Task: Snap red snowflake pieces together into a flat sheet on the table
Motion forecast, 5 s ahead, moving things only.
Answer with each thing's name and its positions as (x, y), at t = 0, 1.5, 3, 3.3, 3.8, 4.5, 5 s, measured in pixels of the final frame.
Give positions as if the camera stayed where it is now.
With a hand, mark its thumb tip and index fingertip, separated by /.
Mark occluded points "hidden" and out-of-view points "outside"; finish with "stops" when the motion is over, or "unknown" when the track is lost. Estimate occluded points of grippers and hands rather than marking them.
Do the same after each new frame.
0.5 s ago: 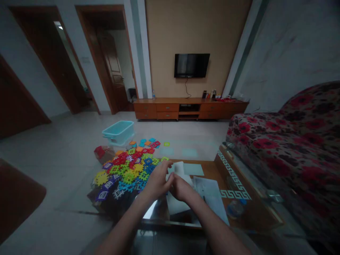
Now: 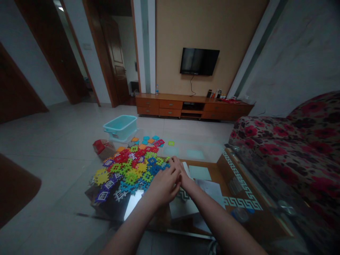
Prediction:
red snowflake piece: (160, 142) (162, 141) (198, 177) (199, 177) (197, 176) (197, 176) (193, 177)
red snowflake piece: hidden hidden (180, 177) (179, 176) (179, 176) (185, 177) (188, 178)
left hand: (179, 182)/(181, 176) (172, 171)/(176, 167) (183, 176)/(177, 175) (185, 178)/(175, 175) (184, 174)/(179, 174) (183, 177)/(183, 171) (187, 181)/(187, 170)

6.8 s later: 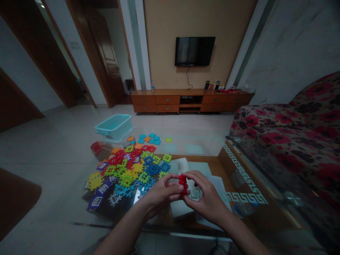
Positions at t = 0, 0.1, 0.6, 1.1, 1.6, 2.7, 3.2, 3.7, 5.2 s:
red snowflake piece: (184, 185) (184, 185) (185, 184) (183, 186) (177, 176) (179, 176) (179, 177) (181, 177) (182, 147)
left hand: (183, 188)/(180, 179) (183, 188)/(181, 179) (187, 191)/(184, 188) (183, 189)/(179, 191) (179, 175)/(173, 182) (179, 178)/(176, 183) (180, 178)/(176, 183) (181, 177)/(180, 181) (198, 194)/(196, 193)
right hand: (187, 193)/(182, 178) (187, 193)/(182, 177) (190, 192)/(185, 178) (188, 192)/(183, 179) (187, 185)/(187, 180) (187, 185)/(187, 182) (187, 185)/(187, 182) (189, 185)/(188, 183) (185, 150)/(186, 149)

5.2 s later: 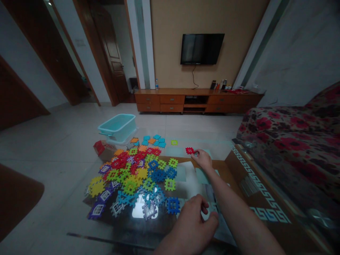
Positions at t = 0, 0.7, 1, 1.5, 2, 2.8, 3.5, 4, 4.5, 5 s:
left hand: (214, 213)/(211, 211) (215, 219)/(210, 213) (214, 220)/(210, 211) (213, 222)/(209, 211) (213, 223)/(209, 210) (211, 223)/(208, 209) (202, 218)/(201, 207) (176, 194)/(173, 185) (137, 165)/(131, 160) (134, 171)/(127, 167)
right hand: (193, 154)/(194, 154) (193, 154)/(194, 153) (193, 154)/(194, 153) (193, 155)/(195, 153) (193, 155)/(194, 154) (193, 155)/(194, 154) (207, 149)/(203, 151) (202, 181)/(198, 181) (197, 208)/(193, 205) (197, 212)/(194, 208)

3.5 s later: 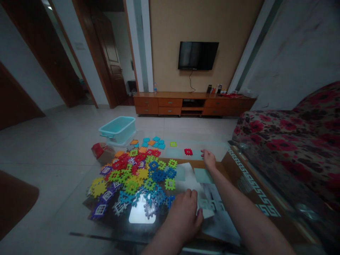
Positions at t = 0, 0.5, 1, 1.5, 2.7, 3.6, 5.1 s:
red snowflake piece: hidden hidden hidden (130, 166) (186, 186) (192, 199) (194, 199)
left hand: (201, 212)/(199, 203) (176, 191)/(174, 183) (138, 165)/(132, 161) (135, 171)/(128, 168) (184, 187)/(184, 186) (189, 193)/(188, 185) (148, 168)/(145, 162)
right hand: (204, 150)/(201, 152) (200, 179)/(197, 179) (195, 204)/(192, 201) (196, 208)/(193, 205) (196, 189)/(188, 191) (190, 199)/(190, 191) (193, 196)/(196, 194)

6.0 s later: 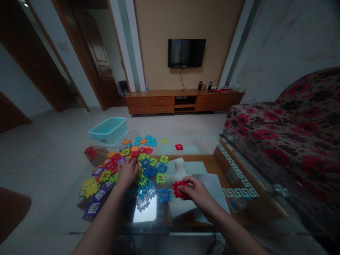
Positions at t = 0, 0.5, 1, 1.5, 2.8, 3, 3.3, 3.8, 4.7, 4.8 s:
red snowflake piece: (180, 189) (182, 184) (183, 183) (181, 182) (178, 186) (180, 182) (179, 181) (178, 185) stops
red snowflake piece: (134, 156) (142, 157) (163, 177) (163, 173) (173, 185) (176, 181) (176, 180) (176, 184) stops
left hand: (136, 164)/(137, 160) (144, 160)/(143, 158) (168, 175)/(166, 177) (167, 178)/(162, 175) (183, 200)/(179, 177) (182, 196)/(178, 171) (180, 193)/(178, 172) (175, 194)/(178, 176) (177, 196)/(179, 177) (177, 196)/(179, 177)
right hand: (178, 186)/(182, 185) (181, 183)/(185, 178) (182, 180)/(184, 179) (183, 179)/(184, 177) (180, 184)/(178, 180) (183, 181)/(181, 177) (183, 182)/(179, 179) (177, 187)/(173, 185) (177, 188)/(174, 191) (177, 188)/(174, 189)

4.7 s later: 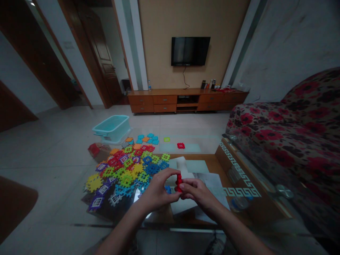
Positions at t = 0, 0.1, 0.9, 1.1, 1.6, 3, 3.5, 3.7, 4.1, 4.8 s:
red snowflake piece: (180, 183) (180, 183) (180, 185) (179, 181) (179, 177) (183, 178) (183, 177) (183, 177) (183, 177) (182, 173)
left hand: (179, 193)/(182, 175) (179, 193)/(181, 174) (180, 194)/(183, 176) (179, 191)/(180, 173) (180, 183)/(178, 168) (177, 187)/(179, 173) (175, 185)/(177, 179) (176, 185)/(178, 180) (176, 184)/(178, 180) (174, 181)/(177, 178)
right hand: (179, 185)/(176, 187) (179, 184)/(176, 186) (178, 188)/(177, 190) (182, 180)/(178, 185) (180, 189)/(180, 171) (189, 185)/(187, 171) (188, 185)/(187, 171) (188, 185)/(187, 171) (188, 185)/(188, 170) (188, 182)/(188, 179)

